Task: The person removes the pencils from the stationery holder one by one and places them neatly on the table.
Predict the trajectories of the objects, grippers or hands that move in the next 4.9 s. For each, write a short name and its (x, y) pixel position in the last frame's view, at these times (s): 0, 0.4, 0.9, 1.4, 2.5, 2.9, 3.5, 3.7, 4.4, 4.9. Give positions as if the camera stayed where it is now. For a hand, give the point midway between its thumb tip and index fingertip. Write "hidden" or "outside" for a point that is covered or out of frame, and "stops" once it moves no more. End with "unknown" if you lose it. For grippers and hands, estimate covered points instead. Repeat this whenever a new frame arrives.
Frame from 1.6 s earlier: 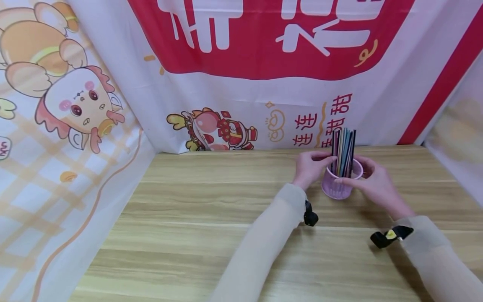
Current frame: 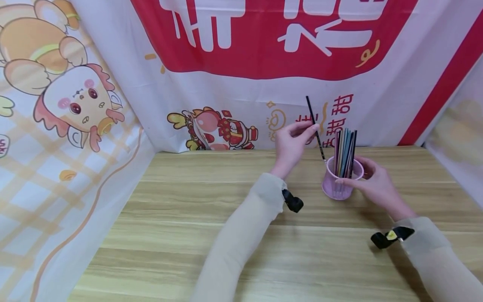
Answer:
black pencil: (316, 130) (306, 137) (304, 166) (305, 188) (305, 192) stops
left hand: (312, 124) (303, 131) (300, 157) (300, 177) (299, 180) (298, 175) (316, 153) (322, 152) (330, 153) (333, 153)

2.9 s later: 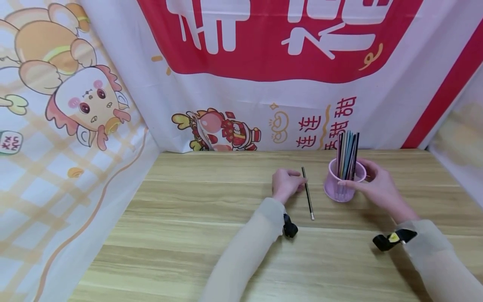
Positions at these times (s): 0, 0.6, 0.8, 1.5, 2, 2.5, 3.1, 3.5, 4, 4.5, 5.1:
red striped pencil: (339, 159) (339, 159) (339, 159) (339, 159) (339, 159) (338, 158) (336, 153) (333, 139) (321, 135) (303, 144) (294, 175)
left hand: (300, 177) (318, 155) (325, 153) (333, 154) (335, 155) (334, 153) (333, 144) (329, 129) (315, 123) (298, 134) (290, 162)

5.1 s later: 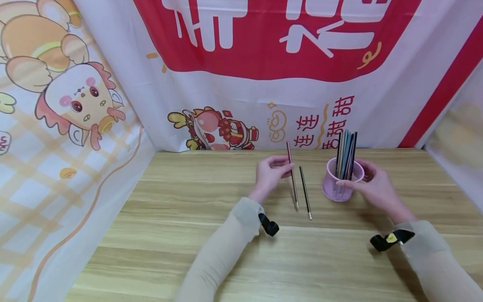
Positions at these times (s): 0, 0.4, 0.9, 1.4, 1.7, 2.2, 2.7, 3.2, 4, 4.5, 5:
red striped pencil: (292, 174) (297, 188) (297, 194) stops
left hand: (288, 161) (291, 173) (292, 180) (291, 180) (292, 179) (291, 176) (310, 157) (328, 149) (334, 154) stops

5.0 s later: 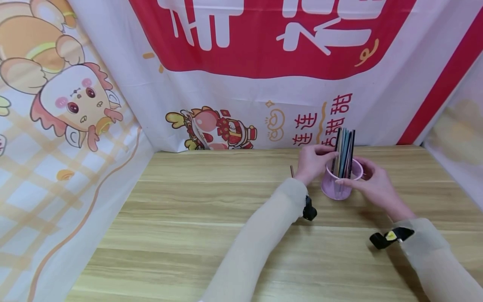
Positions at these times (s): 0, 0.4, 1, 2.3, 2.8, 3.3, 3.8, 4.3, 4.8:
black pencil: (337, 155) (333, 148) (323, 127) (287, 162) (286, 181) (285, 190) stops
left hand: (333, 151) (330, 142) (320, 121) (284, 152) (282, 168) (281, 177) stops

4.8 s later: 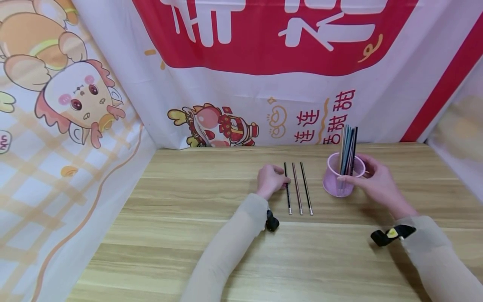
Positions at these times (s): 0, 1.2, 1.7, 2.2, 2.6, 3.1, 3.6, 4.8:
black pencil: (288, 188) (285, 169) stops
left hand: (283, 175) (289, 165) (315, 152) (334, 146) stops

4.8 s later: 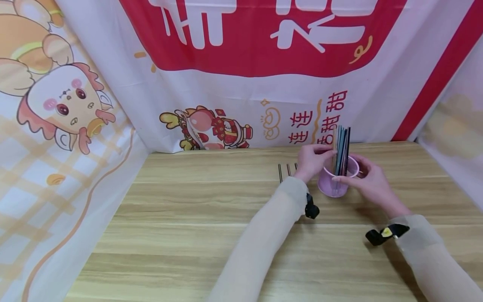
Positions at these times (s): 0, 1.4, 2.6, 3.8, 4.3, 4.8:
yellow pencil: (334, 152) (310, 135) (273, 168) (273, 180) (274, 184) (274, 190)
left hand: (330, 149) (306, 129) (270, 157) (269, 169) (270, 173) (271, 177)

